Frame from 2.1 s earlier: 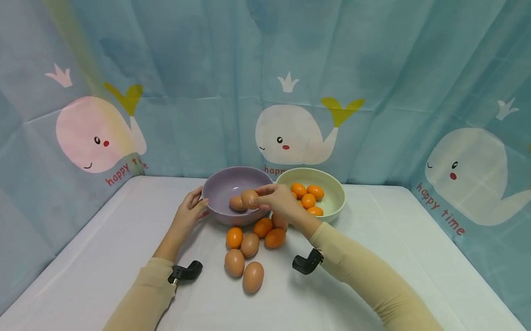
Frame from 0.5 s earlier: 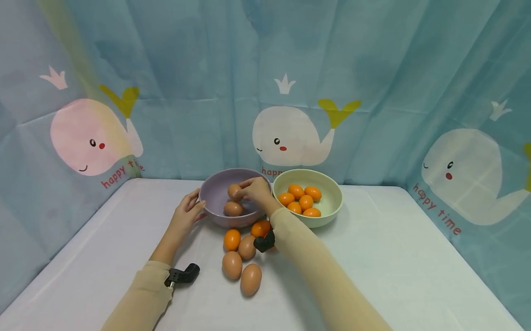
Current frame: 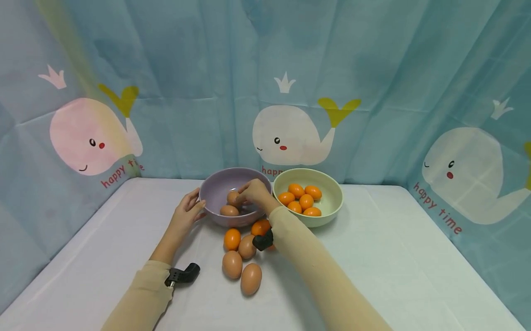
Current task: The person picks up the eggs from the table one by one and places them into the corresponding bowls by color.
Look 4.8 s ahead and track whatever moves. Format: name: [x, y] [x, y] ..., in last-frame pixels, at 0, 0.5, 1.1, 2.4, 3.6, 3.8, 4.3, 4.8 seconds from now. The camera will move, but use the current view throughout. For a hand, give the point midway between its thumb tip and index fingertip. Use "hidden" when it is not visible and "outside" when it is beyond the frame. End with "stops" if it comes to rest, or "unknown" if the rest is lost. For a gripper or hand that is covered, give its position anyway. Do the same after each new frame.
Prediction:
right hand: [229, 199] [230, 203] [229, 189] [250, 249] [247, 273] [246, 275] stops

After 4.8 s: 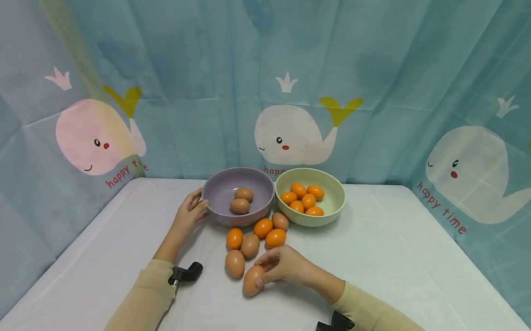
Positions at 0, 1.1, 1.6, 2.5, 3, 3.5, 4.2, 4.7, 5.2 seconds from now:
brown egg: [253, 280] [255, 202] [248, 191] [239, 192] [237, 198] stops
right hand: [250, 277] [251, 200] [243, 188] [235, 190] [233, 197] [234, 203] [233, 193] [237, 216] [236, 240]

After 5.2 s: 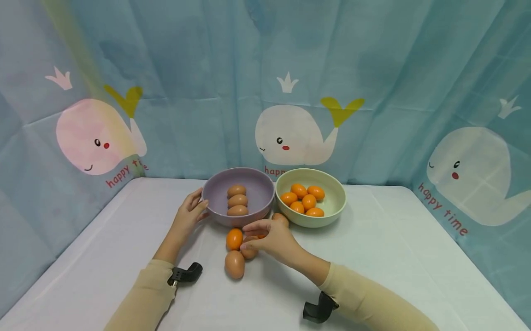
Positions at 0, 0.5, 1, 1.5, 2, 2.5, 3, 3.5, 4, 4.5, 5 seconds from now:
brown egg: [235, 265] [235, 265] [235, 265] [232, 267] [232, 266] [232, 266] [231, 245] [232, 213] [228, 194] [221, 194] [220, 200]
right hand: [236, 240] [231, 254] [226, 261] [221, 270] [220, 272] [220, 271] [222, 247] [225, 211] [220, 193] [213, 193] [212, 200]

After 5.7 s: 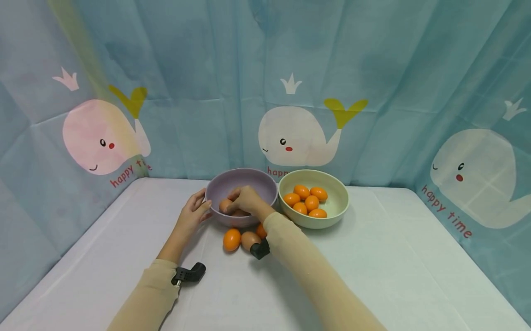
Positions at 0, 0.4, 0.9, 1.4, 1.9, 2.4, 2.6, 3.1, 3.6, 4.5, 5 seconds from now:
orange egg: [279, 240] [279, 240] [279, 240] [279, 240] [279, 240] [279, 240] [279, 240] [280, 240] [279, 244] [286, 225] [301, 200]
right hand: [219, 206] [220, 205] [237, 187] [265, 205] [277, 227] [281, 238] [280, 239] [279, 241] [278, 243] [281, 222] [298, 197]

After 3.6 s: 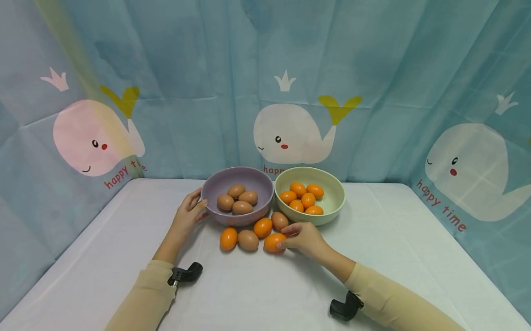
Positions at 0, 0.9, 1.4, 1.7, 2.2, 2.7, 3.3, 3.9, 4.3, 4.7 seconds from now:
orange egg: [275, 243] [281, 224] [297, 198] [301, 191] [301, 192] [301, 196] [300, 200] [304, 199] stops
right hand: [274, 241] [277, 220] [294, 195] [299, 190] [297, 190] [296, 193] [296, 193] [287, 201] [270, 222] [257, 235]

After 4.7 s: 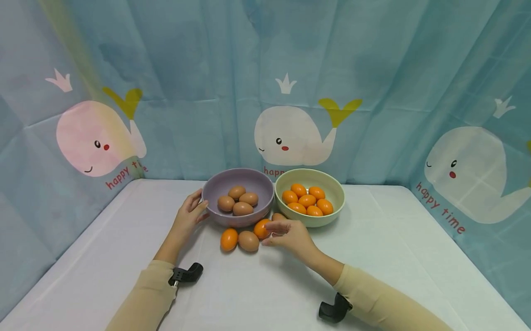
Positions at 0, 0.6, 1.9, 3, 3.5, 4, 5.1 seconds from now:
brown egg: [248, 242] [248, 241] [245, 233] [236, 193] [235, 195] [235, 199] [239, 202]
right hand: [258, 235] [244, 236] [238, 234] [229, 191] [228, 195] [228, 198] [238, 207]

